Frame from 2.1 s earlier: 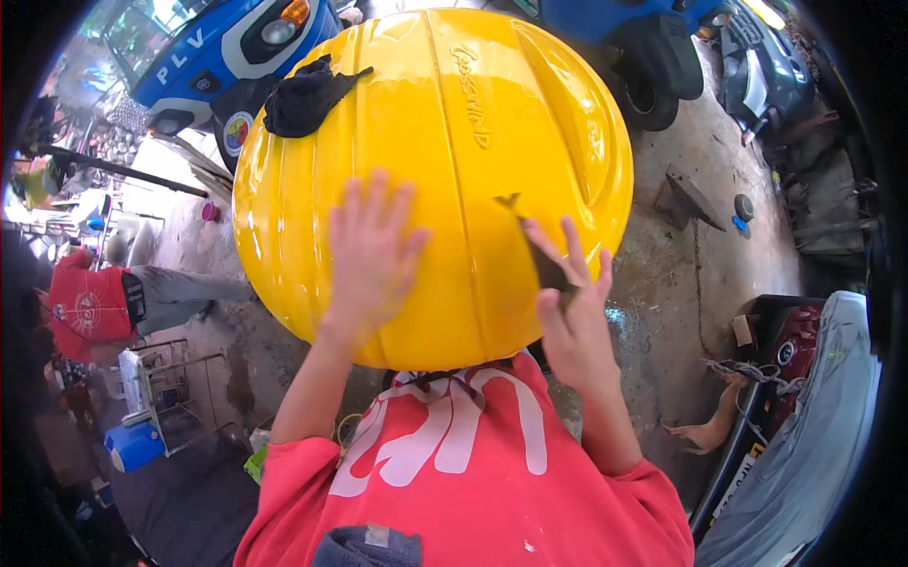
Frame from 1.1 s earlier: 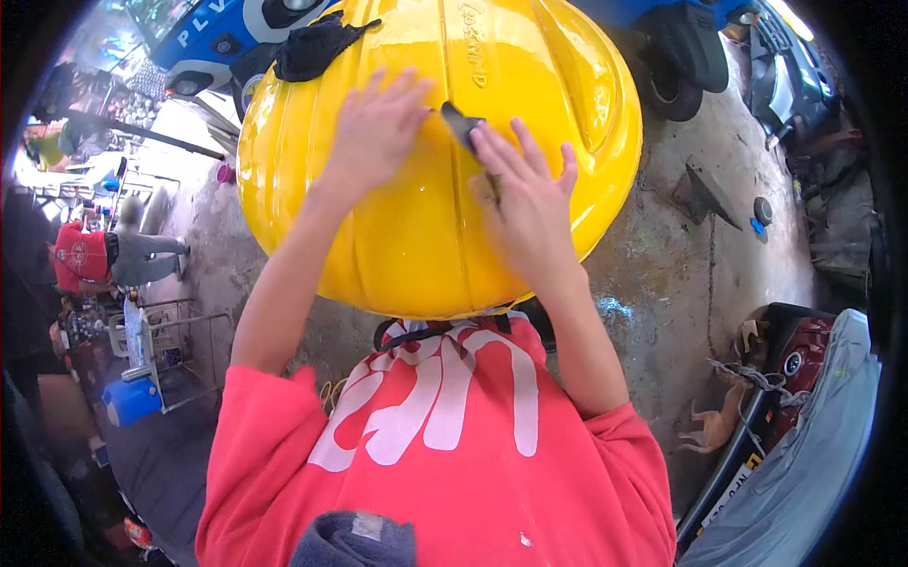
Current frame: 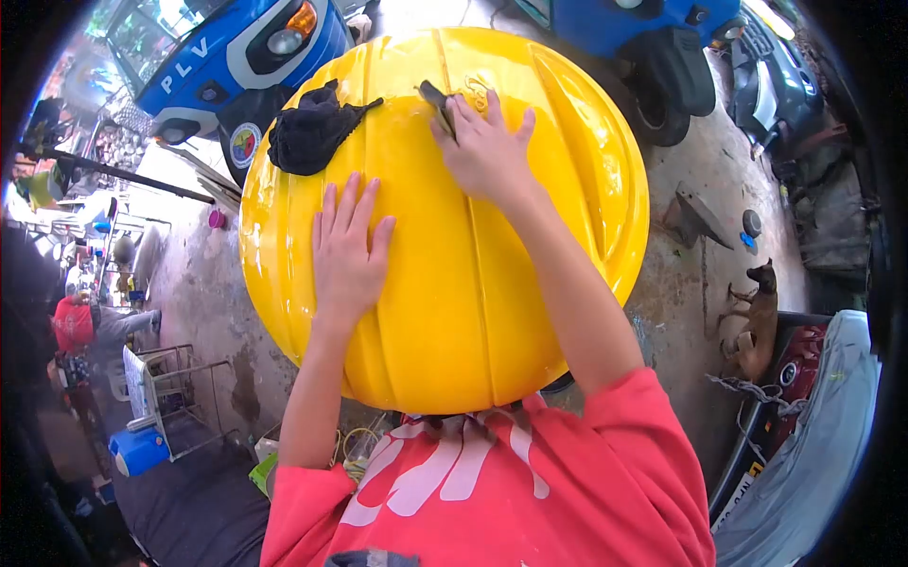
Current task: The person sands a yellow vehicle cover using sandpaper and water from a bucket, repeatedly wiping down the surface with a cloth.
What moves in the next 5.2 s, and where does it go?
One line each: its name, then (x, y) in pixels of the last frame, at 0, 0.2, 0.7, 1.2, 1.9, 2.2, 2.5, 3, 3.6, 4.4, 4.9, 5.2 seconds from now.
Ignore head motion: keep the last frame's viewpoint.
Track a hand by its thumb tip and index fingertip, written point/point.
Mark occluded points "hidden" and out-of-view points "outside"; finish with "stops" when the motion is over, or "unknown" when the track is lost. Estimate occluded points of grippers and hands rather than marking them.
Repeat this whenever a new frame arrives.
black sandpaper sheet: (441, 106) (448, 126) (435, 83) (434, 78) (445, 127) (435, 77) (477, 258) (601, 363) (476, 272) (459, 187) (449, 130) (450, 136)
right hand: (437, 136)/(456, 103) (442, 156)/(463, 120) (430, 99)/(451, 78) (427, 97)/(448, 75) (439, 153)/(461, 120) (427, 95)/(450, 77) (479, 308)/(496, 246) (586, 382)/(599, 324) (477, 316)/(491, 260) (457, 230)/(476, 184) (443, 163)/(464, 127) (446, 172)/(467, 132)

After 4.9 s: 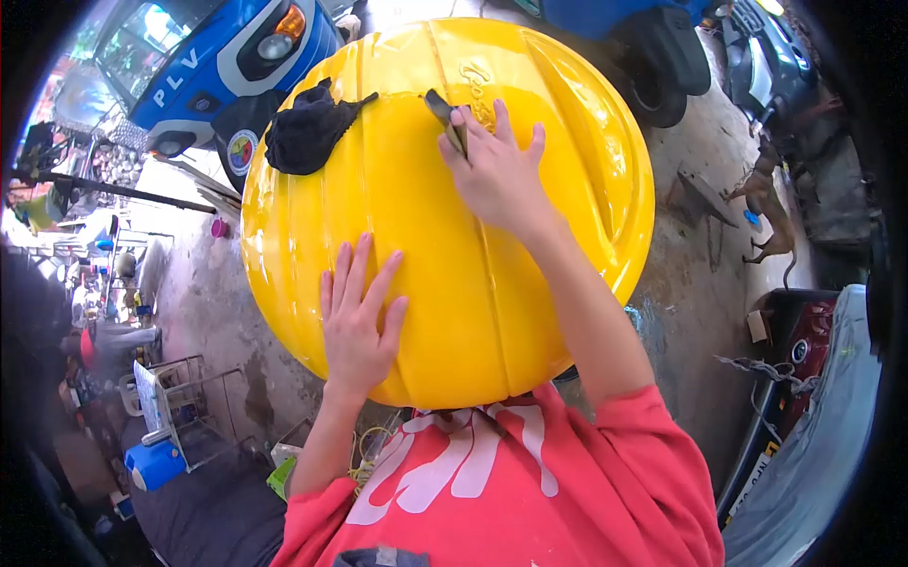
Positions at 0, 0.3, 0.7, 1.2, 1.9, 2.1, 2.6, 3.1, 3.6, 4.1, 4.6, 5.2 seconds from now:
black sandpaper sheet: (447, 119) (449, 125) (437, 94) (430, 63) (492, 259) (606, 345) (635, 358) (464, 196) (429, 98) (439, 110) (582, 103) (683, 321)
left hand: (396, 301)/(393, 258) (399, 301)/(395, 257) (400, 302)/(396, 259) (398, 304)/(395, 261) (419, 258)/(419, 211) (466, 190)/(472, 145) (491, 229)/(485, 187) (386, 147)/(372, 122) (389, 150)/(374, 123) (390, 150)/(373, 125) (439, 187)/(431, 146) (475, 202)/(462, 162)
right hand: (443, 153)/(462, 115) (447, 161)/(466, 121) (439, 118)/(444, 96) (426, 82)/(441, 66) (498, 315)/(507, 245) (572, 363)/(592, 293) (634, 388)/(629, 321) (466, 245)/(481, 191) (423, 127)/(447, 98) (434, 136)/(457, 106) (583, 146)/(575, 145) (701, 352)/(682, 325)

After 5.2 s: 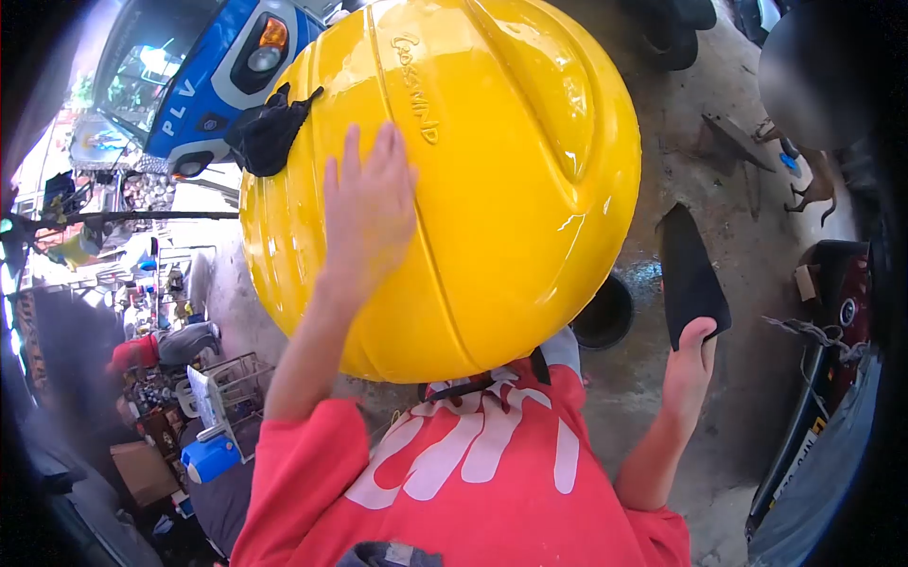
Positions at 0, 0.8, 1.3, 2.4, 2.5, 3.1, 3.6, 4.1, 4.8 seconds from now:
black sandpaper sheet: (691, 276) (698, 294) (684, 281) (676, 342) (671, 337) (641, 357) (637, 301) (620, 340) (671, 385)
black cloth rag: (270, 132) (270, 132) (270, 132) (381, 31) (324, 58) (297, 259) (318, 141) (417, 403) (507, 425)
left hand: (408, 168)/(393, 132) (495, 78)/(470, 42) (465, 118)/(471, 84) (407, 22)/(384, 28) (338, 50)/(321, 46) (319, 283)/(288, 273) (354, 146)/(341, 122) (455, 421)/(448, 410) (505, 410)/(502, 400)
right hand: (712, 316)/(693, 281) (713, 332)/(687, 276) (696, 322)/(672, 270) (684, 370)/(687, 338) (678, 364)/(682, 335) (641, 349)/(634, 359) (652, 296)/(642, 306) (614, 341)/(623, 339) (673, 388)/(675, 386)

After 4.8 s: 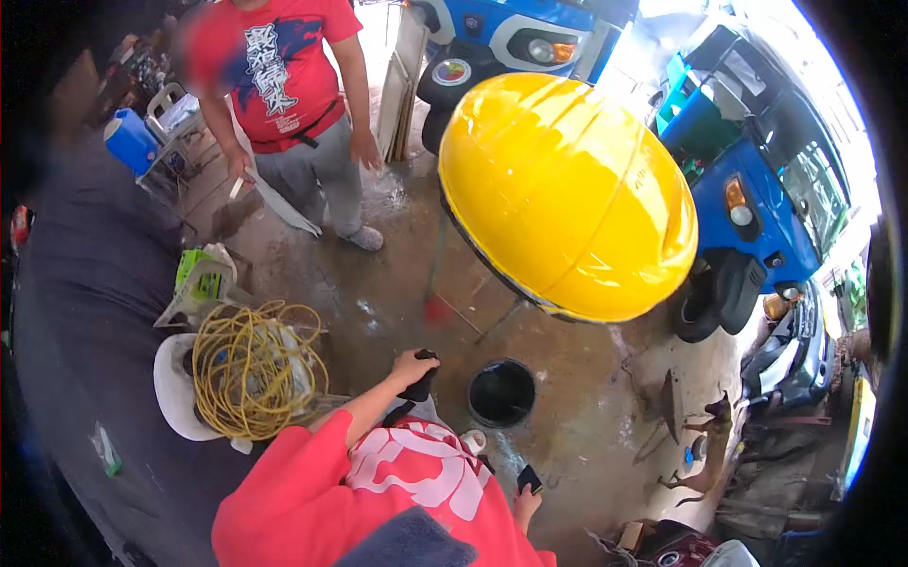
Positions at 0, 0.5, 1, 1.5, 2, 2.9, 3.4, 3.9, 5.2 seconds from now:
black sandpaper sheet: (528, 479) (545, 498) (538, 463) (504, 438) (501, 433) (612, 389) (636, 426) (642, 414) (639, 387)
black cloth rag: (421, 376) (450, 426) (507, 416) (489, 387) (485, 387) (612, 419) (679, 257) (688, 187) (665, 256)
left hand: (436, 362)/(431, 358) (463, 407)/(458, 406) (526, 407)/(514, 393) (486, 397)/(490, 383) (483, 391)/(484, 380) (621, 429)/(613, 403) (682, 277)/(688, 254) (691, 203)/(692, 190) (674, 262)/(670, 249)
right hand: (529, 482)/(528, 483) (542, 503)/(544, 505) (526, 468)/(535, 460) (504, 437)/(517, 439) (500, 436)/(508, 438) (626, 396)/(622, 383) (654, 427)/(651, 420) (654, 410)/(648, 407) (648, 374)/(641, 375)

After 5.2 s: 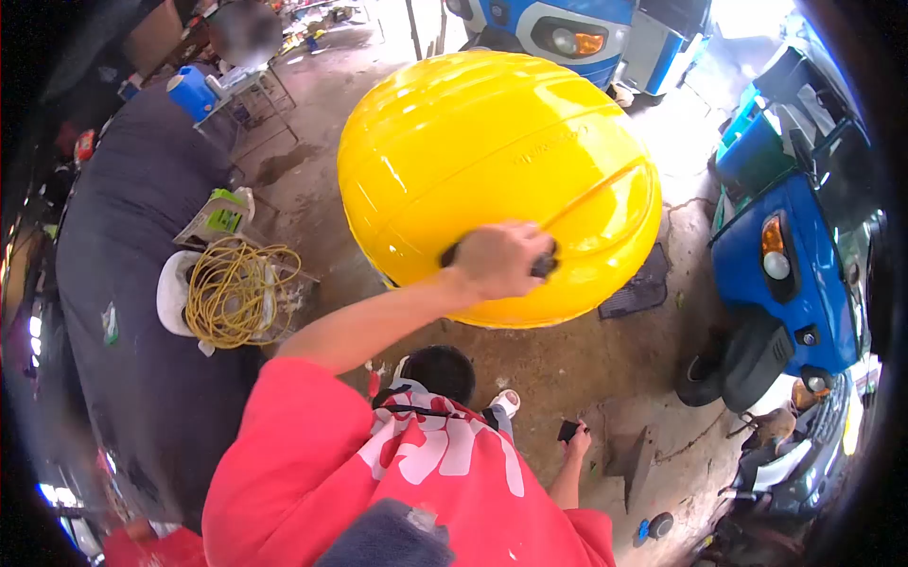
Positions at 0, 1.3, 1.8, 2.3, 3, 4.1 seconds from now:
black sandpaper sheet: (569, 431) (494, 478) (482, 482) (490, 432) (413, 425) (332, 269)
black cloth rag: (508, 258) (417, 90) stops
left hand: (542, 274)/(538, 253) (408, 203)/(409, 167) (453, 248)/(459, 207) (540, 195)/(561, 167) (442, 206)/(473, 180) (464, 144)/(500, 129)
right hand: (584, 420)/(579, 418) (501, 479)/(493, 483) (495, 478)/(492, 477) (505, 432)/(494, 431) (419, 426)/(426, 422) (337, 266)/(349, 266)

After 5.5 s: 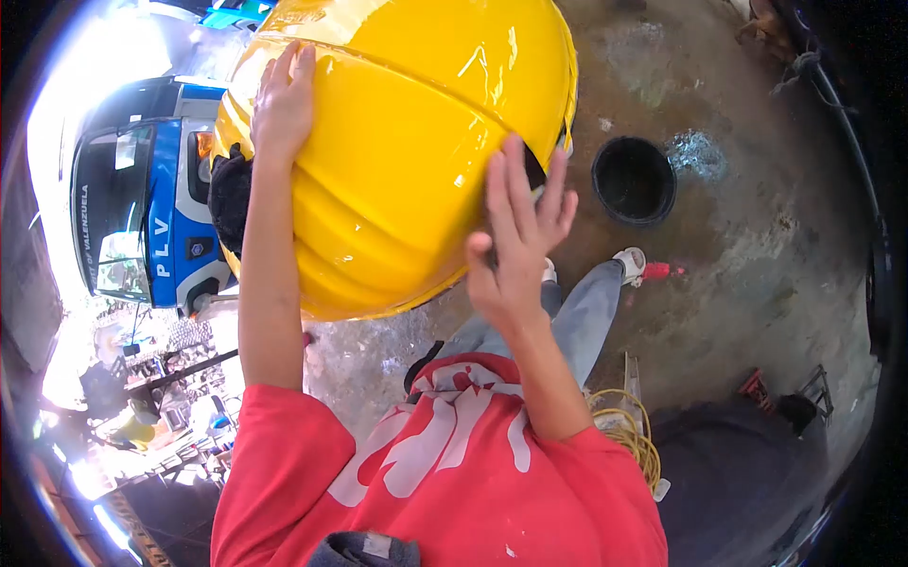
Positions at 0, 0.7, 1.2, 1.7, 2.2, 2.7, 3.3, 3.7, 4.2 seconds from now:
black sandpaper sheet: (528, 173) (558, 179) (487, 174) (408, 114) (394, 101) (464, 151) (496, 188) (475, 159) (513, 183)
right hand: (480, 220)/(493, 157) (510, 234)/(523, 166) (458, 223)/(455, 151) (399, 177)/(377, 104) (375, 163)/(372, 91) (435, 215)/(436, 136) (464, 239)/(478, 161) (446, 220)/(448, 147) (484, 233)/(483, 163)

